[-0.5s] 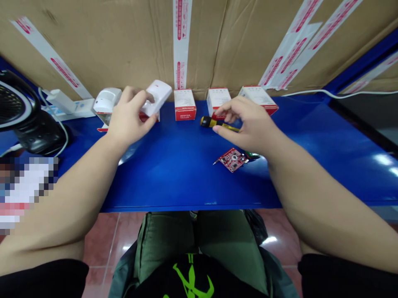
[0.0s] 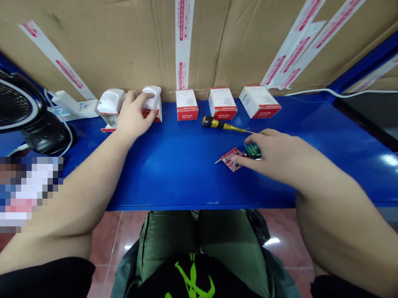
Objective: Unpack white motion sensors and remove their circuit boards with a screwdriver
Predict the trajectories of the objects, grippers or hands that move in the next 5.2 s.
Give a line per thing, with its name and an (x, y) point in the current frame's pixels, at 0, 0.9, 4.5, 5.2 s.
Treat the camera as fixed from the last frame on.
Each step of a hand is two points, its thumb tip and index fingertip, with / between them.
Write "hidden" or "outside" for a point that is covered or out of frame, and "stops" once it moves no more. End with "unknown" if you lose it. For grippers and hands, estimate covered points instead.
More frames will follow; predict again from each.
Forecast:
red circuit board with green battery: (238, 158) (168, 125) (169, 108) (169, 108)
left hand: (156, 110)/(152, 96) (158, 132)/(150, 95) unknown
right hand: (227, 156)/(239, 147) (169, 123)/(156, 113) (185, 120)/(186, 116) (191, 114)/(186, 117)

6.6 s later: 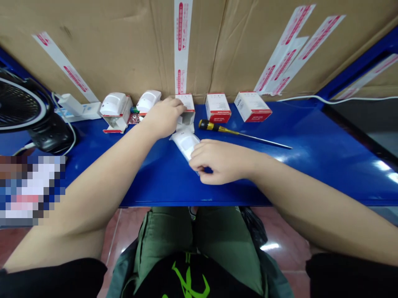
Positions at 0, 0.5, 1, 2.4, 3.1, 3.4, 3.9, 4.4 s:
clear plastic bag: (185, 142) (190, 149) (193, 133) (186, 119) (193, 127) (190, 127) hidden hidden
white motion sensor front cover: (188, 146) (191, 147) (194, 133) (187, 153) (187, 153) (189, 153) (193, 143) (193, 147)
left hand: (175, 117)/(185, 113) (185, 137)/(178, 142) (188, 118)/(185, 128) (182, 129)/(169, 114) (183, 145)/(168, 135) (187, 165)/(191, 150) (193, 158)/(200, 130) (194, 156)/(202, 130)
right hand: (198, 172)/(207, 175) (193, 162)/(187, 142) (189, 145)/(185, 121) (201, 130)/(209, 121) (209, 133)/(216, 132) (210, 128)/(218, 119) (194, 150)/(199, 131) (197, 143)/(197, 133)

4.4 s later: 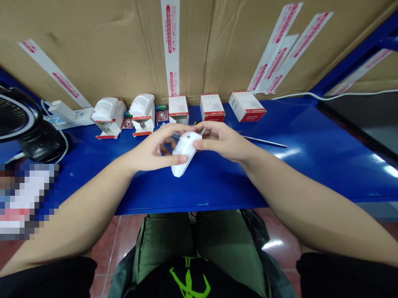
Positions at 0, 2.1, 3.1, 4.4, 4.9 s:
yellow and black screwdriver: (249, 137) (310, 104) (250, 166) (246, 163) (248, 163)
white motion sensor front cover: (185, 151) (182, 162) (177, 160) stops
left hand: (186, 161)/(194, 134) (181, 176)/(187, 163) (178, 170)/(194, 156) (177, 171)/(191, 163) (176, 170)/(192, 163)
right hand: (188, 148)/(189, 136) (287, 98)/(267, 108) (251, 171)/(263, 177) (239, 171)/(257, 173) (248, 173)/(258, 172)

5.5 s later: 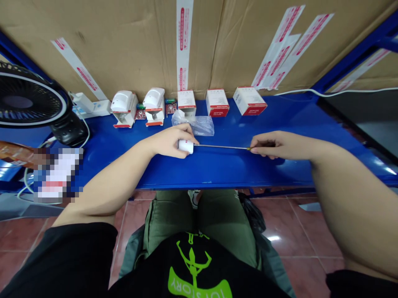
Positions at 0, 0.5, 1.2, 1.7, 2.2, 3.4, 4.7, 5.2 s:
yellow and black screwdriver: (248, 148) (247, 148) (247, 145) (244, 144) (244, 145) (260, 137) (278, 137) (271, 138)
white motion sensor front cover: (185, 146) (185, 146) (185, 146) (186, 146) (185, 146) (175, 145) (165, 132) (134, 138)
left hand: (184, 154)/(198, 148) (184, 154)/(198, 148) (185, 154)/(198, 147) (186, 154)/(198, 147) (185, 155)/(198, 148) (166, 129)/(165, 132) (171, 141)/(176, 118) (143, 145)/(143, 131)
right hand: (242, 153)/(255, 156) (242, 154)/(254, 155) (240, 151)/(256, 151) (238, 149)/(251, 150) (238, 150)/(252, 152) (251, 140)/(267, 143) (198, 160)/(194, 141) (275, 134)/(282, 132)

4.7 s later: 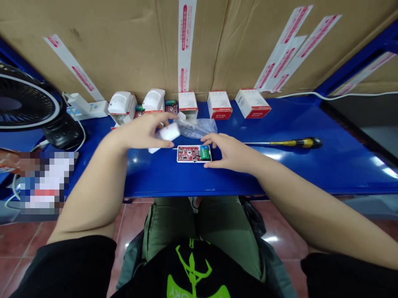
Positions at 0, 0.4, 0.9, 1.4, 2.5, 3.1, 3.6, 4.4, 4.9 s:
yellow and black screwdriver: (286, 143) (277, 143) hidden hidden (208, 102) (203, 103) (206, 96) (212, 102) (209, 103)
white motion sensor front cover: (165, 136) (133, 141) (135, 142) (139, 142) stops
white motion sensor back plate: (194, 154) (195, 154) (194, 154) (201, 154) stops
red circuit board with green battery: (193, 153) (193, 153) (193, 154) (200, 153) (204, 154) stops
left hand: (173, 146)/(177, 122) (142, 149)/(142, 134) (180, 162)/(187, 142) (196, 165)/(203, 154) (200, 166)/(202, 157) stops
right hand: (201, 166)/(196, 145) (280, 139)/(287, 136) unknown

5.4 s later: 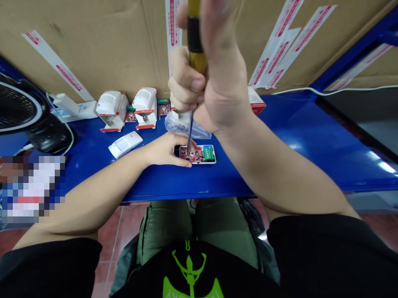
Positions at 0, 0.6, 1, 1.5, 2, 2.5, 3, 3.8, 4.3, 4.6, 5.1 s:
yellow and black screwdriver: (193, 99) (211, 86) (258, 84) (242, 116) (239, 128) (259, 133) (259, 133) (259, 133) (259, 133) (259, 133) hidden
white motion sensor back plate: (197, 155) (197, 155) (197, 155) (197, 155) (197, 154) (196, 155) (196, 157) (199, 159) (200, 163) (195, 163) (186, 154)
red circuit board with green battery: (197, 154) (197, 154) (197, 154) (197, 154) (197, 153) (195, 154) (196, 145) (202, 142) (200, 147) (201, 147) (232, 144)
left hand: (192, 168)/(194, 156) (188, 147)/(184, 150) (152, 139)/(152, 141) (142, 141)/(143, 143) (191, 165)/(196, 153) (188, 165)/(196, 150) (189, 167)/(196, 140) (189, 167)/(195, 141) (188, 172)/(194, 144) (185, 171)/(192, 141) (179, 169)/(182, 148)

